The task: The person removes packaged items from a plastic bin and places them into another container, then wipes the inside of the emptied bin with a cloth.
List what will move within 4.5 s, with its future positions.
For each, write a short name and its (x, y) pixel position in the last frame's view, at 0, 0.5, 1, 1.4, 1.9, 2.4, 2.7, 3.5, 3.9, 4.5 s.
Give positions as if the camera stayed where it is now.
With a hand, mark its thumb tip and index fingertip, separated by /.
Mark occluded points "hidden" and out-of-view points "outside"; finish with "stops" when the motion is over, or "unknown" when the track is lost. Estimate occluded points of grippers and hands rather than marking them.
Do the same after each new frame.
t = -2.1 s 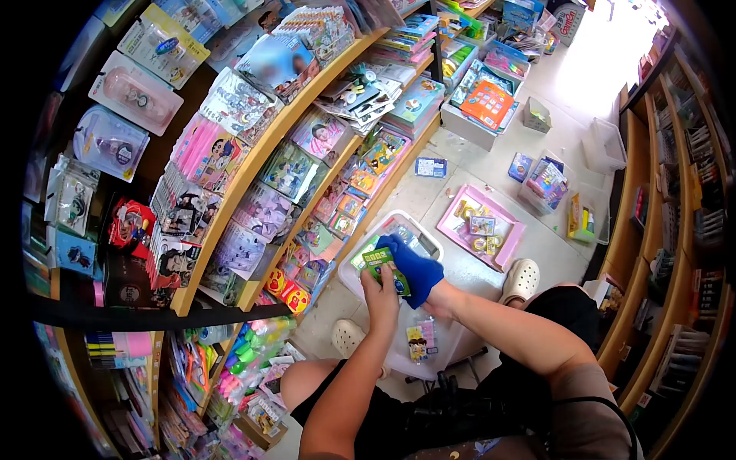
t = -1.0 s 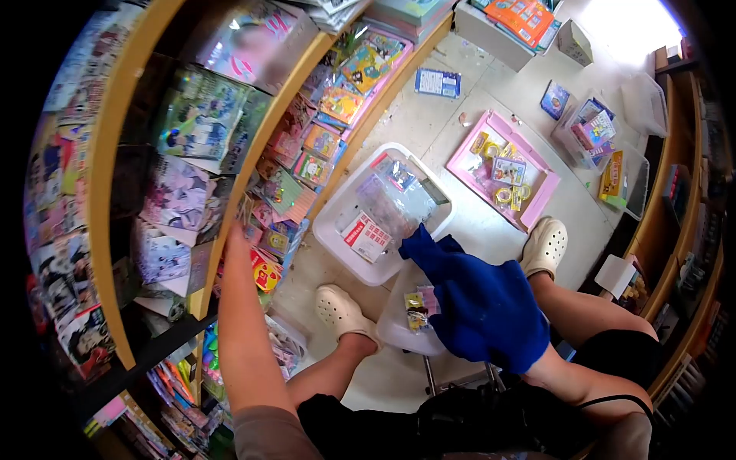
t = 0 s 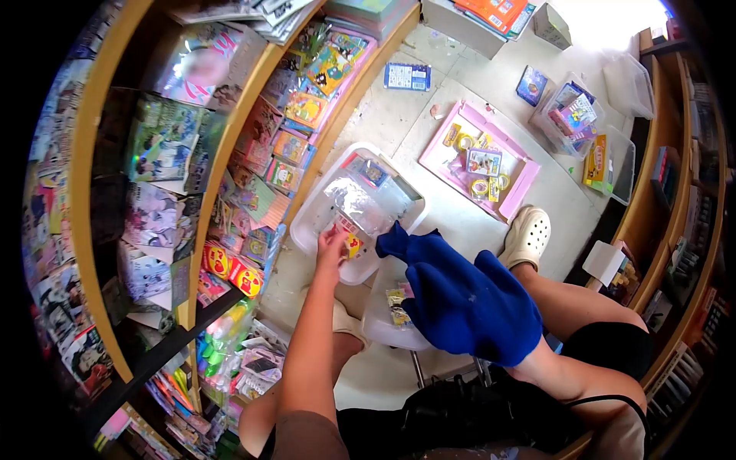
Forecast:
blue cleaning cloth: (466, 299) (490, 311) (473, 340) (471, 262) (461, 287) (448, 293) (479, 252) (462, 299) (433, 306) (444, 304)
red and yellow card packet: (347, 239) (420, 369) outside (494, 453) (450, 437) (442, 414) (480, 423) (235, 283) (237, 272) (245, 282)
left hand: (346, 236)/(336, 233) (344, 274)/(389, 265) (403, 345)/(451, 323) (391, 336)/(445, 333) (437, 359)/(406, 300) (402, 324)/(444, 289) (427, 368)/(454, 306) (256, 278)/(239, 296) (249, 268)/(231, 279) (341, 247)/(329, 235)
right hand: (465, 324)/(462, 299) (462, 319)/(452, 304) (435, 353)/(434, 335) (443, 264)/(442, 254) (421, 292)/(404, 281) (406, 325)/(405, 303) (458, 247)/(458, 215) (423, 307)/(429, 275) (429, 315)/(425, 282) (451, 310)/(435, 280)

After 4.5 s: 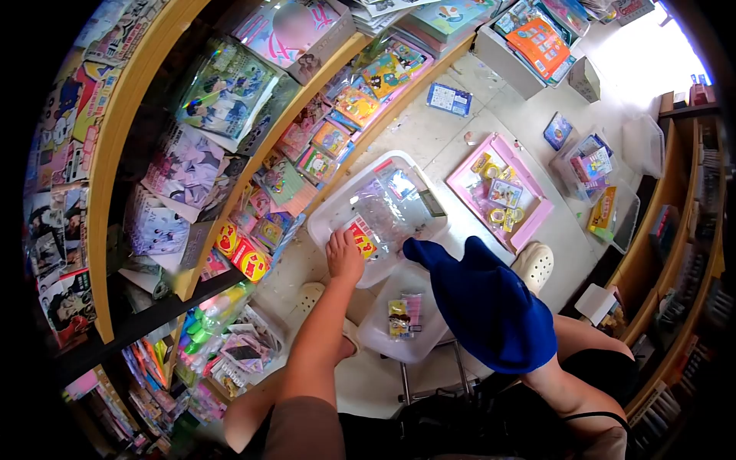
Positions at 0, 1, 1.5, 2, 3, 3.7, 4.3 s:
blue cleaning cloth: (489, 305) (511, 320) (489, 328) (466, 319) (478, 313) (460, 298) (432, 317)
red and yellow card packet: (359, 238) (412, 273) hidden hidden (413, 313) (376, 310) (343, 329)
left hand: (356, 248)/(348, 234) (407, 266)/(415, 234) (424, 346)/(490, 314) (401, 284)/(479, 264) (480, 332)/(453, 269) (387, 326)/(386, 302) (334, 338)/(343, 315)
right hand: (497, 310)/(481, 283) (478, 315)/(483, 301) (451, 337)/(454, 309) (421, 368)/(416, 342) (477, 287)/(419, 284) (428, 291)/(438, 285) (416, 294)/(407, 311)

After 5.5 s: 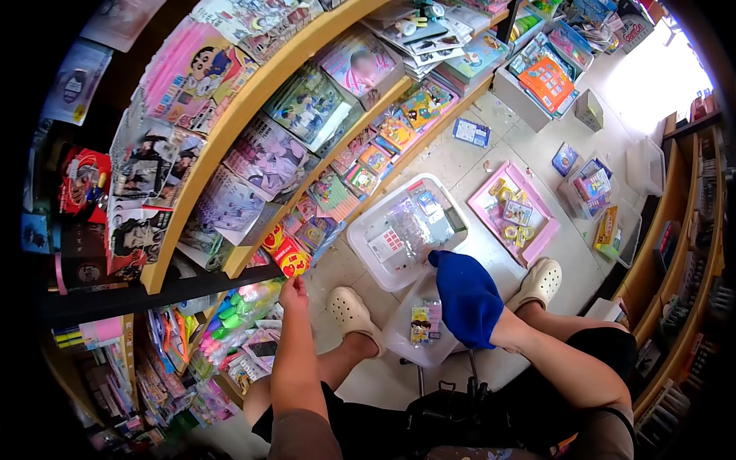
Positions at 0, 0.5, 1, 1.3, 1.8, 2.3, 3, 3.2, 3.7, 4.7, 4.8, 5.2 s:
blue cleaning cloth: (466, 297) (472, 298) (494, 280) (500, 295) (512, 302) (530, 272) (532, 274) (475, 270) (504, 253) (503, 257) (513, 251) (523, 232)
red and yellow card packet: (385, 244) (393, 226) (410, 214) (414, 244) (444, 254) (675, 407) (608, 422) (588, 401) (639, 433) (618, 430) (635, 425) (643, 412)
left hand: (291, 274)/(289, 274) (387, 260)/(383, 251) (390, 254)/(383, 248) (383, 256)/(387, 267) (383, 265)/(388, 268) (450, 317)/(463, 309) (403, 230)/(457, 202) (391, 237)/(463, 205) (472, 271)/(505, 256) (465, 262)/(498, 242) (469, 263)/(503, 244) (446, 272)/(491, 243)
right hand: (451, 327)/(447, 302) (467, 328)/(461, 294) (488, 320)/(488, 279) (490, 329)/(487, 289) (494, 302)/(495, 283) (511, 284)/(511, 277) (490, 291)/(491, 262) (426, 345)/(422, 304) (484, 247)/(492, 213) (470, 260)/(471, 246) (484, 255)/(488, 239) (526, 207)/(525, 188)

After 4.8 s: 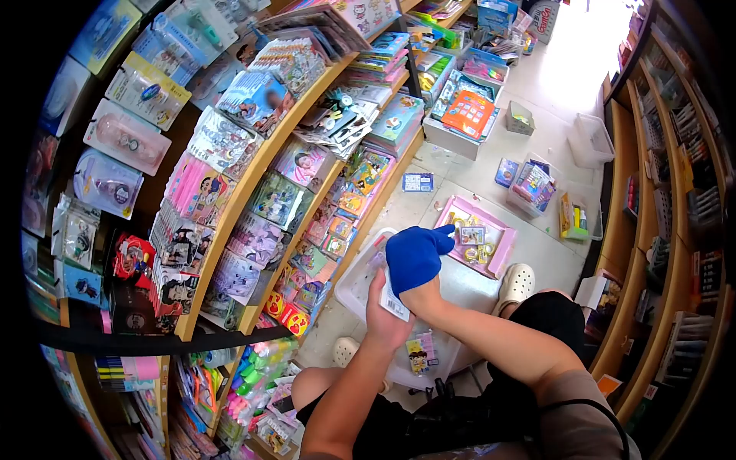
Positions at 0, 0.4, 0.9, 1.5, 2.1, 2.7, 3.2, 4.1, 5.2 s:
blue cleaning cloth: (414, 256) (432, 243) (408, 270) (416, 276) (399, 309) (399, 299) (436, 275) (452, 279) (470, 264)
red and yellow card packet: (394, 297) (386, 291) (379, 281) (372, 271) (347, 279) (366, 265) (318, 319) (290, 310) (294, 320)
left hand: (375, 270)/(404, 254) (360, 277)/(397, 256) (358, 267)/(370, 251) (361, 261)/(353, 250) (340, 269)/(336, 259) (365, 279)/(352, 259) (308, 318)/(298, 315) (303, 306)/(296, 303) (357, 262)/(358, 263)
right hand: (393, 264)/(391, 253) (422, 225)/(426, 212) (377, 271)/(374, 260) (392, 274)/(393, 274) (377, 290)/(378, 300) (404, 259)/(385, 277) (442, 239)/(432, 260) (469, 249)/(451, 261) (484, 233)/(465, 245)

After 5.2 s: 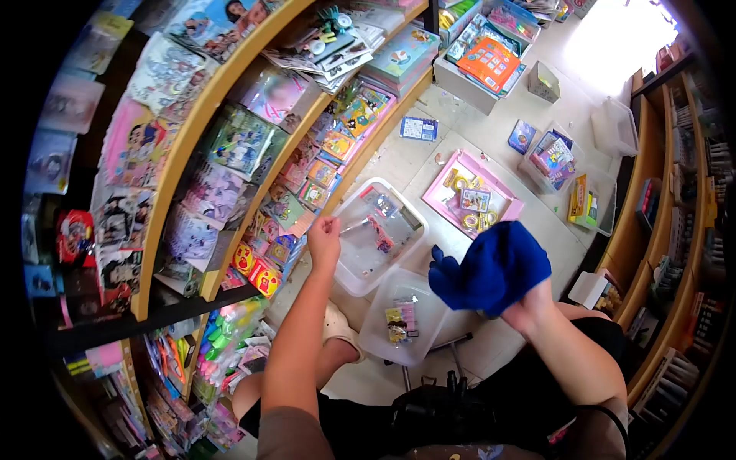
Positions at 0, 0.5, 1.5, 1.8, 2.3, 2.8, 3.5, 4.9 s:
blue cleaning cloth: (492, 269) (445, 254) (387, 226) (378, 232) (332, 275) (390, 223) (351, 302) (387, 268)
clear plastic sticker sheets: (359, 228) (377, 295) (323, 304) (286, 298) (338, 303) (396, 307) (260, 257) (309, 264)
left hand: (337, 221)/(338, 222) (352, 260)/(354, 263) (325, 272)/(322, 254) (277, 254)/(285, 231) (275, 244)/(311, 226) (351, 274)/(382, 237) (242, 235)/(271, 206) (241, 247)/(288, 222)
right hand: (518, 228)/(490, 240) (423, 256)/(407, 212) (366, 212)/(353, 200) (343, 212)/(343, 198) (316, 309)/(302, 278) (359, 221)/(362, 187) (331, 329)/(312, 281) (355, 257)/(344, 243)

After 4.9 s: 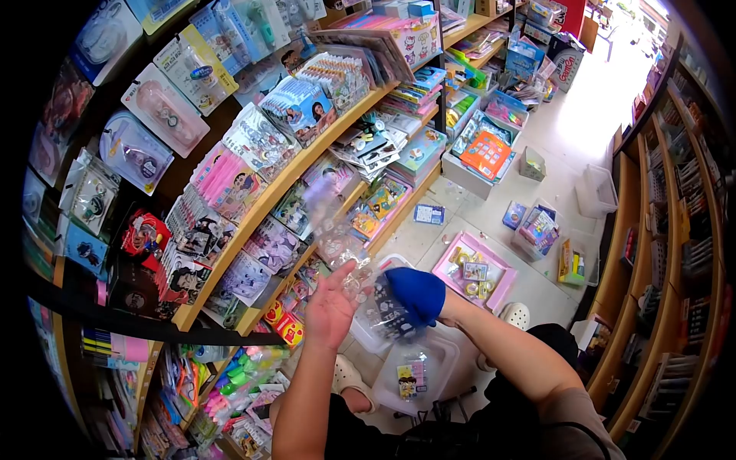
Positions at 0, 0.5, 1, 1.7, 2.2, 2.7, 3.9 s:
blue cleaning cloth: (414, 296) (424, 294) (399, 320) (427, 298) (463, 270) (416, 306) (417, 345)
clear plastic sticker sheets: (368, 285) (363, 293) (350, 292) (397, 301) (403, 318) (313, 332) (245, 413)
left hand: (318, 274)/(350, 263) (340, 277)/(363, 266) (337, 268)/(334, 247) (390, 306)/(396, 302) (396, 332)/(404, 333) (329, 295)/(329, 289) (246, 427)/(241, 425)
right hand: (395, 286)/(385, 281) (401, 281)/(384, 275) (381, 333)/(379, 324) (417, 294)/(402, 290) (460, 243)/(453, 237) (403, 307)/(393, 283) (440, 314)/(417, 315)

